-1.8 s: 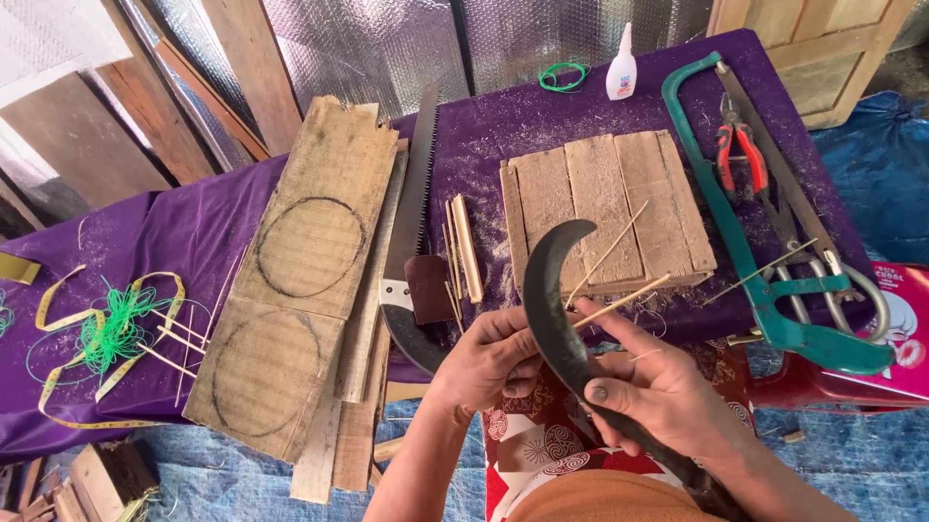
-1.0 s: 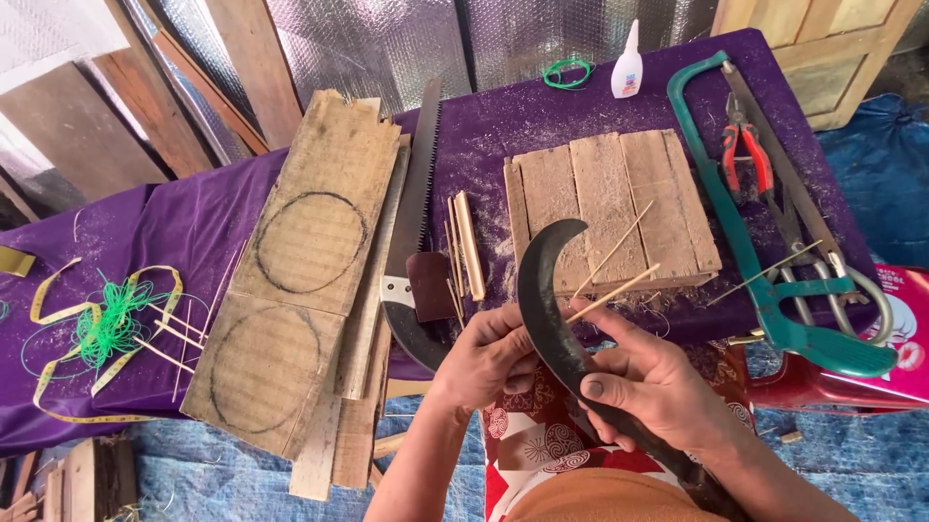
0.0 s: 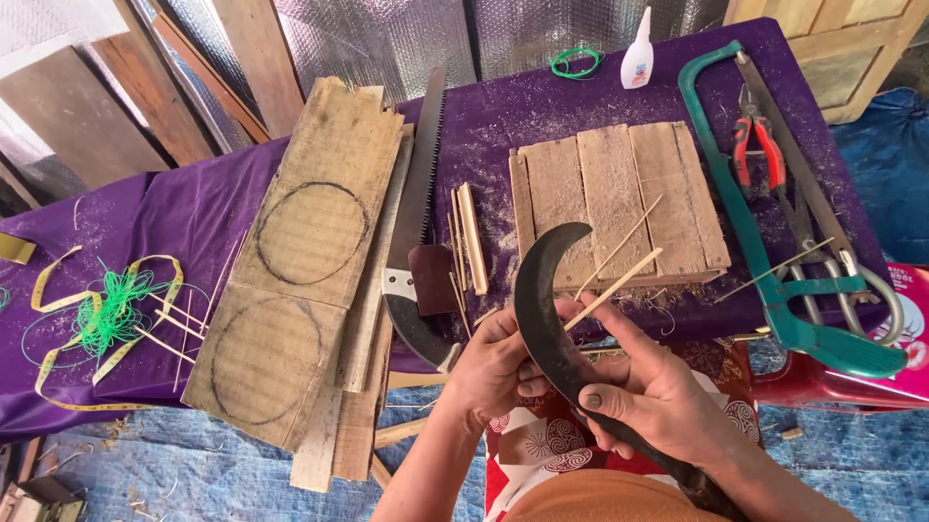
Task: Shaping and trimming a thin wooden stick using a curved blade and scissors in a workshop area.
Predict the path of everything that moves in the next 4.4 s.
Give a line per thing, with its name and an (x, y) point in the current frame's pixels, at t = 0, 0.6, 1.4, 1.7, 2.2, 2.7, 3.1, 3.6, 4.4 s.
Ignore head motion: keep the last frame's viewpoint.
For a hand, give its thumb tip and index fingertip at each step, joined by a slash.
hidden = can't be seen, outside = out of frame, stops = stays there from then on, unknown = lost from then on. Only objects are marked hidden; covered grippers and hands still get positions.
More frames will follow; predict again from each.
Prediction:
dark curved sickle knife: (575, 383) (572, 384) (579, 379) (571, 385) (605, 365) (607, 365) (577, 381) (641, 343) (614, 357)
thin wooden stick: (592, 306) (590, 311) (594, 304) (598, 316) (603, 318) (567, 327) (593, 317) (561, 345) (558, 333)
left hand: (542, 318)/(568, 309) (543, 327)/(566, 317) (546, 325)/(564, 315) (547, 331)/(572, 321) (545, 338)/(559, 334) (534, 335)/(555, 323) (542, 334)/(563, 327) (522, 353)/(544, 347) (534, 350)/(550, 344)
right hand: (588, 399)/(584, 293) (587, 403)/(580, 303) (592, 399)/(582, 296) (584, 405)/(578, 303) (614, 386)/(598, 308) (616, 378)/(612, 286) (589, 399)/(577, 310) (656, 359)/(642, 286) (620, 368)/(608, 287)

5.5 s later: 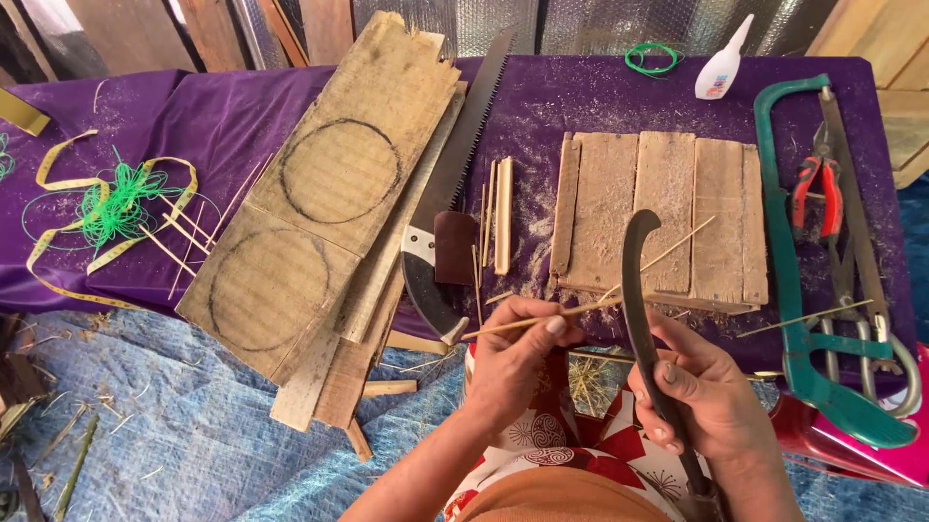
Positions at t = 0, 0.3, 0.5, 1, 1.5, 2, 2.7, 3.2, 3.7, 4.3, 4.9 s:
dark curved sickle knife: (647, 362) (640, 366) (650, 363) (592, 389) (623, 380) (614, 385) (644, 371) (666, 361) (605, 382) (668, 368) (604, 378)
thin wooden stick: (557, 315) (589, 322) (607, 321) (615, 316) (623, 332) (620, 326) (599, 332) (593, 345) (611, 322) (613, 332) (628, 312)
left hand: (556, 327)/(553, 313) (567, 335)/(575, 320) (540, 343)/(549, 339) (576, 333)/(603, 323) (562, 356)/(583, 360) (572, 340)/(588, 345) (561, 339)/(589, 332) (552, 352)/(578, 345) (564, 346)/(579, 351) (571, 339)/(595, 340) (577, 347)/(585, 356)
right hand: (666, 370)/(647, 307) (657, 374)/(638, 300) (668, 370)/(652, 299) (603, 401)/(597, 302) (636, 395)/(620, 321) (622, 401)/(613, 314) (654, 385)/(648, 305) (678, 371)/(673, 310) (631, 383)/(615, 307) (688, 379)/(664, 299) (619, 392)/(607, 308)

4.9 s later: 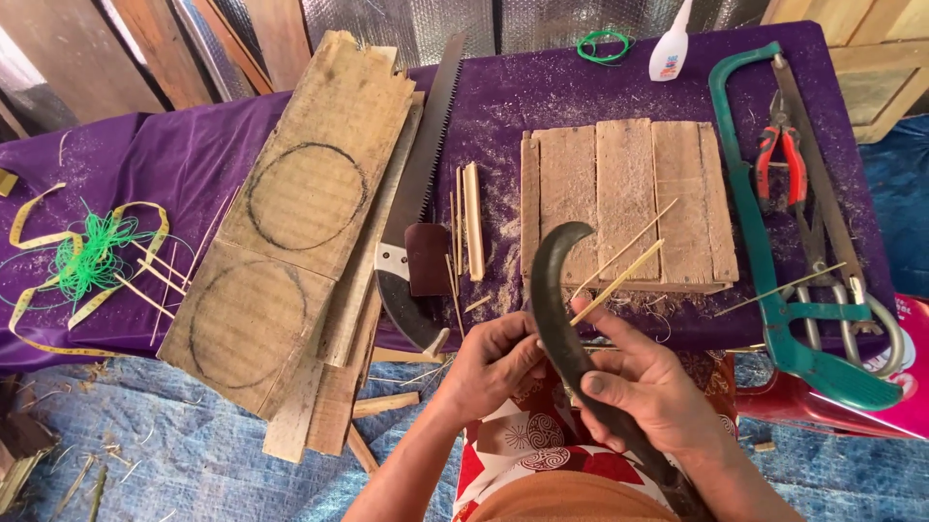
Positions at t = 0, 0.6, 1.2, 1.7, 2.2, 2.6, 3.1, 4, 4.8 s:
dark curved sickle knife: (578, 371) (632, 353) (618, 354) (597, 369) (666, 336) (574, 373) (682, 334) (646, 354) (663, 344)
thin wooden stick: (595, 303) (589, 313) (583, 331) (610, 310) (576, 336) (604, 304) (570, 311) (561, 336) (584, 336)
left hand: (549, 343)/(559, 351) (542, 331)/(563, 340) (532, 349)/(553, 355) (547, 332)/(561, 343) (534, 344)/(555, 356) (544, 325)/(552, 344) (523, 325)/(547, 335) (517, 348)/(537, 354) (576, 339)/(594, 339)
right hand: (591, 383)/(576, 300) (646, 363)/(632, 281) (637, 367)/(626, 305) (609, 383)/(596, 298) (679, 346)/(668, 285) (587, 389)/(573, 306) (697, 342)/(689, 273) (661, 370)/(646, 278) (679, 352)/(661, 273)

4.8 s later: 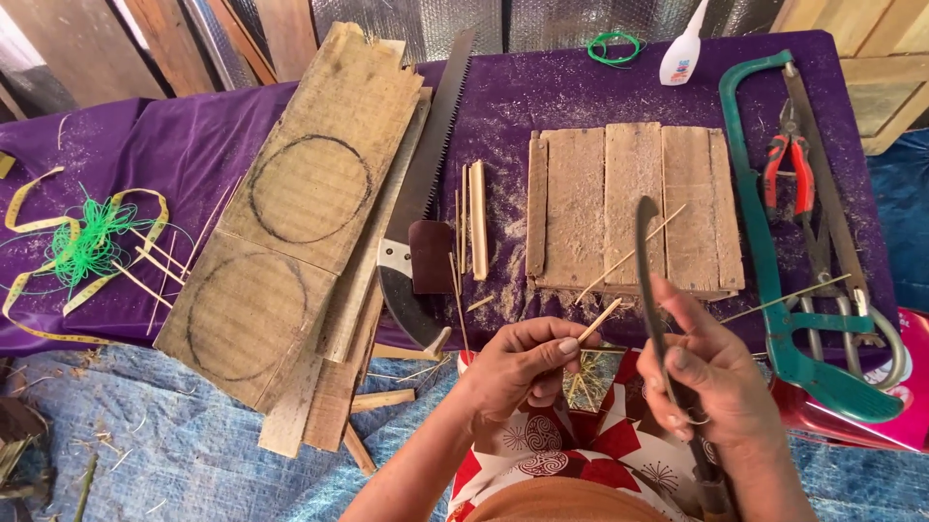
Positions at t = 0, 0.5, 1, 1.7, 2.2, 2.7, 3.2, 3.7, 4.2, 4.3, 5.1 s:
dark curved sickle knife: (660, 348) (659, 344) (676, 342) (679, 361) (669, 351) (582, 335) (654, 368) (681, 365) (698, 349) (701, 351) (746, 346)
thin wooden stick: (581, 339) (567, 334) (619, 323) (598, 290) (545, 288) (540, 291) (599, 311) (635, 310) (611, 306) (584, 302) (610, 335)
left hand: (573, 342)/(591, 342) (555, 338)/(576, 332) (560, 352)/(565, 348) (564, 284)/(567, 274) (553, 287)/(556, 274) (538, 300)/(543, 286) (595, 319)/(596, 308) (634, 316)/(634, 306) (596, 321)/(616, 305) (582, 314)/(588, 295) (572, 363)/(579, 346)
right hand: (676, 356)/(659, 277) (675, 353)/(653, 282) (689, 351)/(660, 275) (697, 355)/(650, 329) (688, 352)/(648, 300) (573, 367)/(564, 269) (649, 410)/(611, 296) (683, 413)/(644, 296) (695, 384)/(667, 280) (698, 385)/(662, 281) (739, 375)/(702, 279)

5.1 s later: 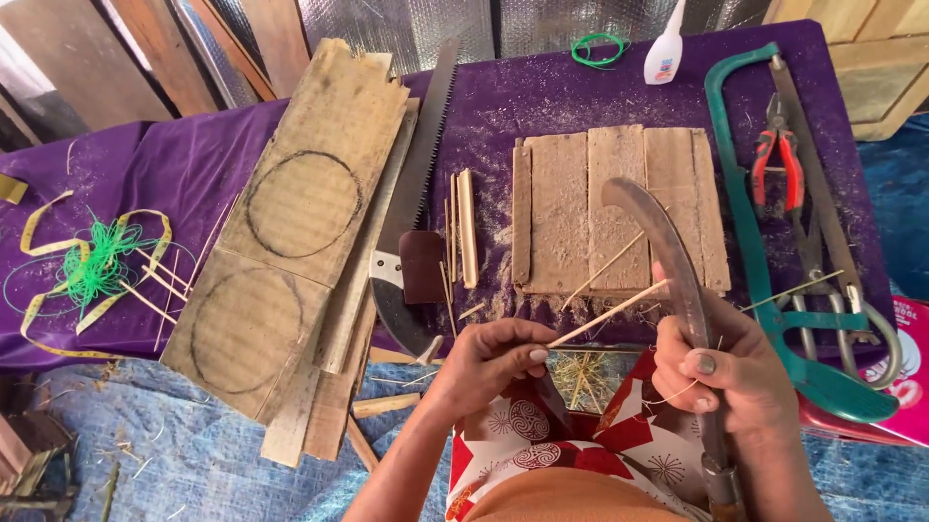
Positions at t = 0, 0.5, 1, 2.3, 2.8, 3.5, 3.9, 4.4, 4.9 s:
dark curved sickle knife: (698, 336) (596, 370) (698, 329) (573, 370) (614, 352) (622, 350) (654, 324) (601, 352) (607, 349)
thin wooden stick: (581, 329) (599, 276) (581, 315) (608, 291) (583, 307) (562, 300) (544, 324) (490, 269) (523, 298)
left hand: (543, 357)/(552, 340) (545, 325)/(559, 315) (521, 344)/(536, 335) (540, 321)/(562, 309) (530, 327)/(551, 317) (513, 318)/(535, 309) (485, 341)/(505, 334) (514, 290)/(519, 281) (448, 292)/(465, 274)
right hand: (690, 366)/(659, 272) (590, 411)/(578, 292) (685, 359)/(668, 265) (587, 390)/(575, 299) (624, 364)/(614, 279) (632, 359)/(615, 269) (662, 337)/(645, 268) (621, 356)/(588, 334) (625, 341)/(600, 296)

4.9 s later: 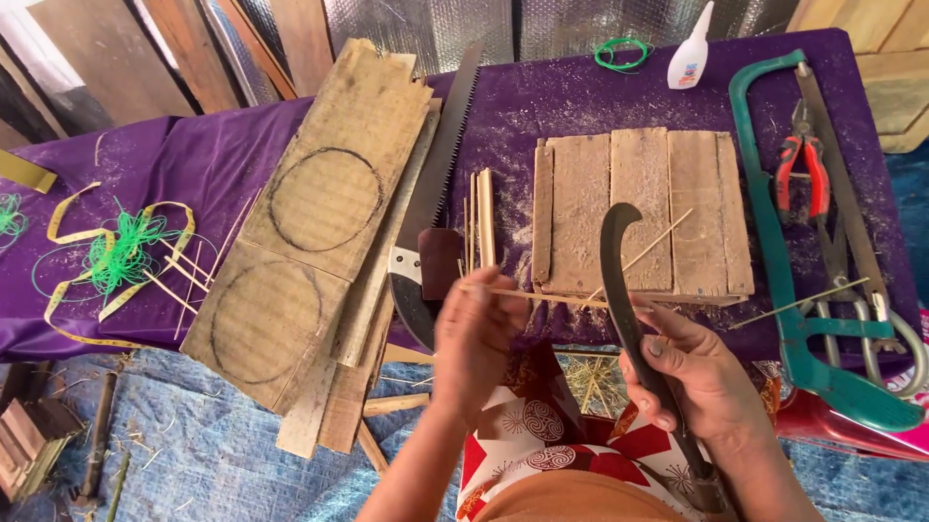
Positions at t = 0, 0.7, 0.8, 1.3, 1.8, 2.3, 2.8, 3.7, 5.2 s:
dark curved sickle knife: (636, 351) (630, 352) (604, 368) (625, 357) (703, 319) (610, 361) (638, 350) (640, 346) (599, 363)
thin wooden stick: (552, 297) (622, 301) (614, 306) (609, 318) (572, 330) (602, 311) (578, 326) (590, 325) (621, 294)
left hand: (477, 289)/(494, 272) (587, 328)/(599, 329) (578, 321)/(601, 312) (571, 334)/(591, 331) (536, 343)/(559, 342) (556, 331)/(575, 330) (543, 334)/(570, 336) (554, 337)/(573, 341) (556, 316)/(573, 324)
right hand: (654, 343)/(629, 298) (642, 362)/(623, 285) (617, 380)/(607, 290) (634, 366)/(619, 303) (712, 325)/(704, 260) (624, 374)/(603, 303) (657, 358)/(639, 291) (653, 356)/(642, 289) (611, 373)/(592, 301)

